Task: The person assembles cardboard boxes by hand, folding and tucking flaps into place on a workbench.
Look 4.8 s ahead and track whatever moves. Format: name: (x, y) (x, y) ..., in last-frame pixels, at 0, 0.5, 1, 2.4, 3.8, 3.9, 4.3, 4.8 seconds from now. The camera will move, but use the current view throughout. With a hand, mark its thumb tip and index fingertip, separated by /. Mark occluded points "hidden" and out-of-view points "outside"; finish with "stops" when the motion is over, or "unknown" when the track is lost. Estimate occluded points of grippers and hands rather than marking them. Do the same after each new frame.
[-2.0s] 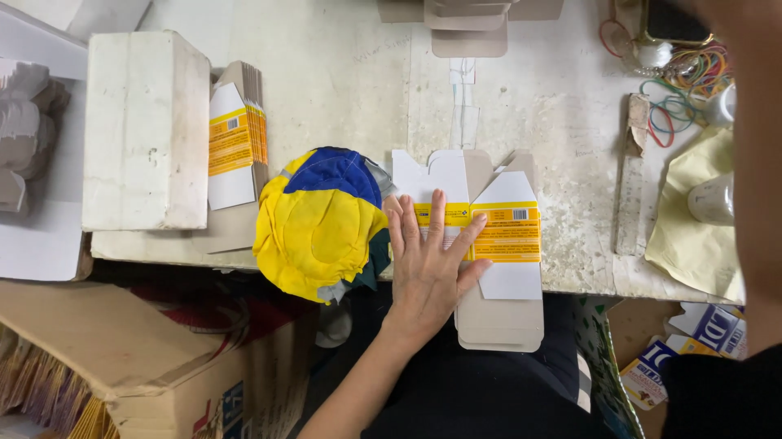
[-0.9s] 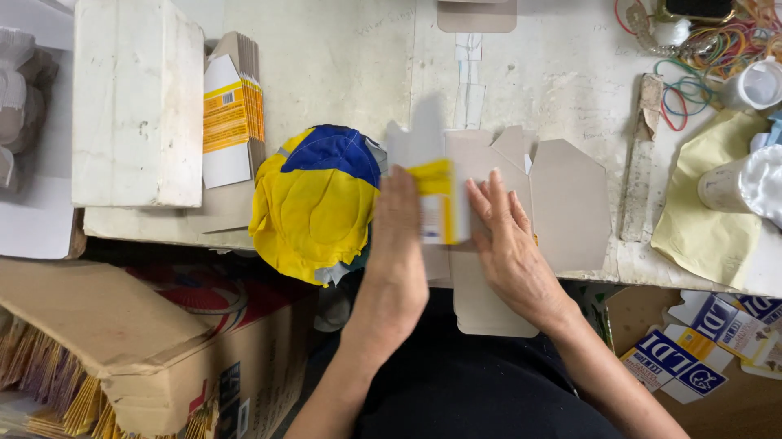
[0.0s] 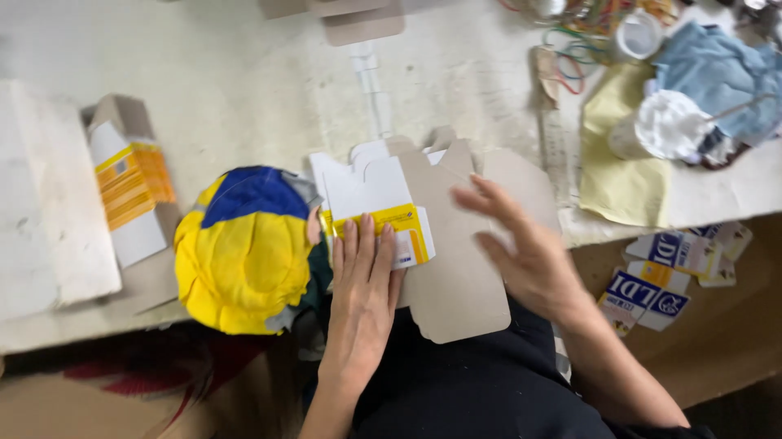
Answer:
yellow and white cardboard box blank: (437, 238) (449, 239) (441, 240) (438, 242) (443, 236) (429, 237) (417, 234) (413, 230)
right hand: (475, 243)/(476, 176) (689, 188)/(654, 159) (451, 230)/(435, 213) (463, 267)/(437, 259) (565, 199)/(631, 128) (510, 221)/(568, 144) (441, 230)/(443, 176) (435, 230)/(437, 177)

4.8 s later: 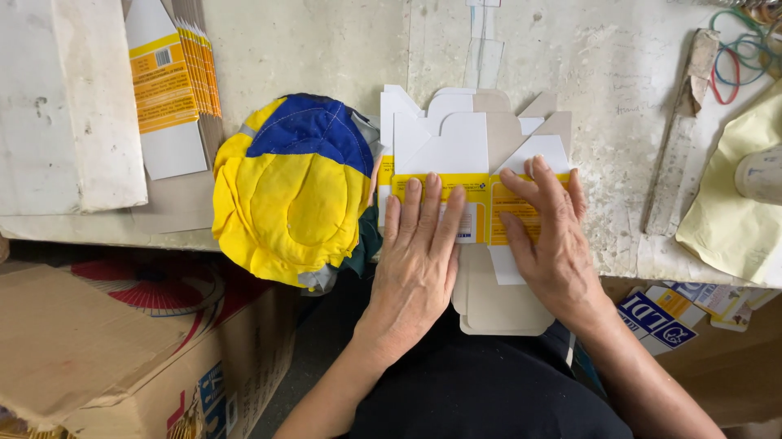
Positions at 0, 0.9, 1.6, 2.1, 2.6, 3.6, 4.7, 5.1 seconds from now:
yellow and white cardboard box blank: (484, 213) (476, 223) (491, 227) (479, 231) (476, 223) hidden hidden hidden
yellow and white cardboard box blank: hidden hidden hidden hidden hidden (475, 216) (499, 217) (498, 219)
left hand: (455, 248)/(449, 193) (492, 254)/(465, 188) (488, 262)/(472, 212) (494, 262)/(487, 215) (489, 258)/(480, 210) (402, 266)/(400, 251) (457, 242)/(439, 187) (457, 239)/(438, 187)
right hand: (506, 219)/(539, 162) (475, 214)/(566, 99) (307, 210)/(237, 110) unknown

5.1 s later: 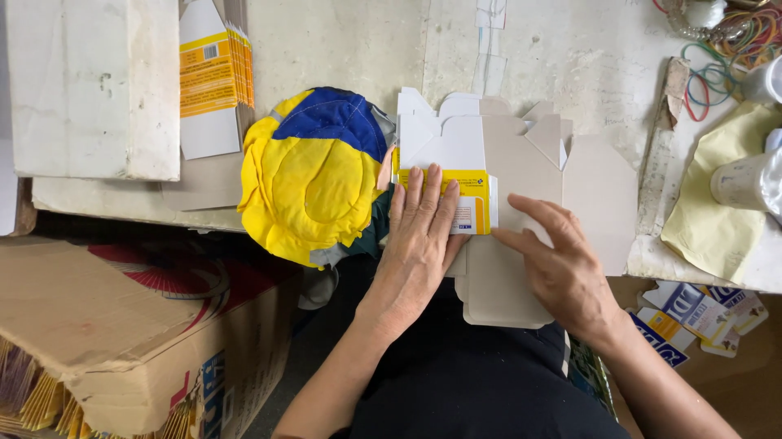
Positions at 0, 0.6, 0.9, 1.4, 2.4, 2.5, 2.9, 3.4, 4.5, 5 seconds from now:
yellow and white cardboard box blank: (503, 213) (502, 212) (502, 213) (502, 215) (487, 212) (485, 212) (484, 211) (483, 211) (483, 220) (481, 256)
yellow and blue cloth bundle: (316, 176) (316, 176) (316, 176) (316, 176) (316, 176) (316, 176) (316, 176) (316, 176) (313, 191) (415, 210)
left hand: (465, 232)/(449, 182) (464, 233)/(450, 183) (465, 236)/(451, 184) (465, 237)/(451, 185) (461, 238)/(452, 184) (460, 237)/(452, 184) (463, 235)/(448, 180) (462, 238)/(465, 181) (400, 229)/(399, 184) (471, 223)/(474, 187)
right hand: (526, 241)/(497, 222) (530, 229)/(499, 210) (531, 232)/(495, 205) (534, 229)/(495, 195) (520, 218)/(573, 154) (514, 218)/(555, 155) (503, 221)/(530, 167) (502, 222)/(518, 170) (492, 222)/(525, 159) (502, 219)/(536, 162)

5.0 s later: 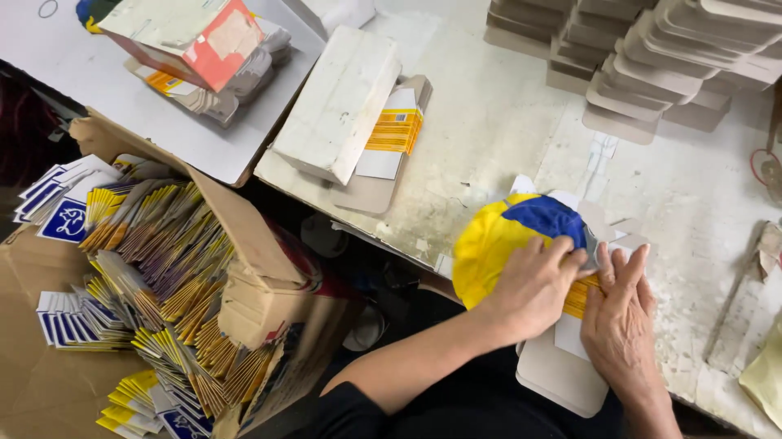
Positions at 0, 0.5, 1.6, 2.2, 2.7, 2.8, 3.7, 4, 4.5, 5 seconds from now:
yellow and white cardboard box blank: (565, 311) (565, 288) (570, 271) (573, 262) (579, 256) (580, 259) (582, 262) (585, 275) (583, 278) (578, 276)
yellow and blue cloth bundle: (519, 250) (450, 331) (453, 203) (453, 203) (453, 203) (453, 203) (453, 203) (445, 202) (451, 206) (456, 206)
left hand: (567, 274)/(580, 246) (502, 316)/(507, 310) (553, 352)/(564, 327) (529, 275)/(541, 261) (492, 256)/(505, 244) (492, 255)/(505, 242) (548, 297)/(581, 266) (515, 221)/(498, 177) (423, 144)/(431, 115) (475, 205)/(484, 159)
right hand: (593, 287)/(642, 245) (605, 281)/(640, 240) (608, 275)/(643, 229) (608, 273)/(639, 226) (615, 272)/(639, 225) (615, 273)/(637, 226) (608, 280)/(629, 233) (605, 283)/(634, 236) (603, 283)/(621, 235) (604, 281)/(627, 235)

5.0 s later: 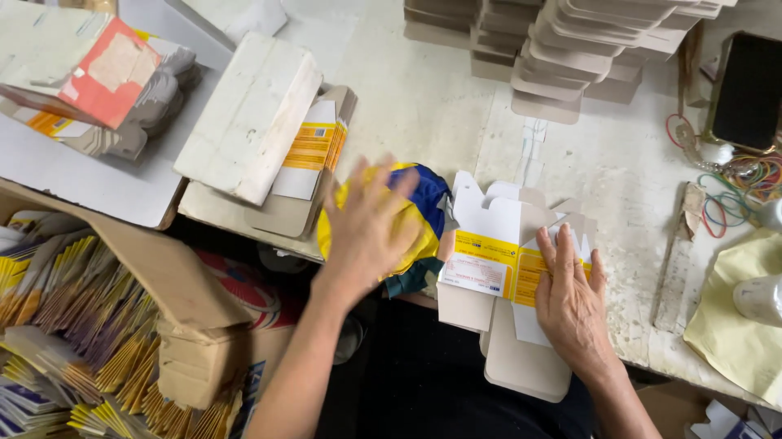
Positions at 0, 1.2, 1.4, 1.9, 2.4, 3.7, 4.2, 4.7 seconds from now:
yellow and white cardboard box blank: (513, 280) (539, 276) (532, 277) (535, 320) hidden hidden hidden hidden
yellow and white cardboard box blank: hidden hidden hidden (560, 190) (516, 257) (533, 268) stops
flat grey cardboard box blank: hidden hidden hidden (591, 55) (591, 55) (575, 63) hidden hidden
yellow and blue cloth bundle: (389, 227) (391, 140) stops
left hand: (409, 222)/(408, 174) (540, 299)/(545, 250) (538, 300)/(541, 249) (529, 285)/(527, 245) (500, 291)/(494, 280) (488, 277)/(478, 229) (496, 284)/(506, 234) (490, 282)/(500, 233)

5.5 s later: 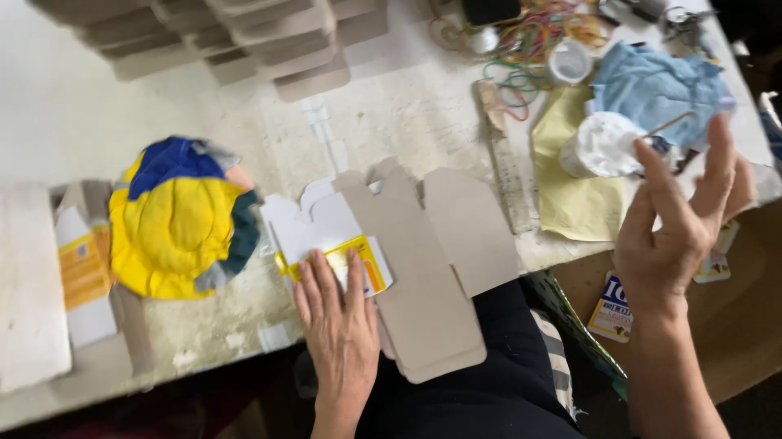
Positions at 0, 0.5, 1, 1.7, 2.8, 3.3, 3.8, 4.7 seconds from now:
yellow and white cardboard box blank: (401, 266) (388, 266) (387, 265) (390, 265) (392, 268) (391, 268) (397, 261) (379, 268)
left hand: (372, 297)/(348, 248) (369, 292)/(328, 258) (374, 290)/(332, 259) stops
right hand: (640, 189)/(627, 155) (392, 239)/(375, 235) (390, 238)/(374, 237) (409, 238)/(372, 240) (429, 268)/(390, 276) (427, 273)/(384, 278) (515, 243)/(534, 178) (407, 272)/(388, 225)

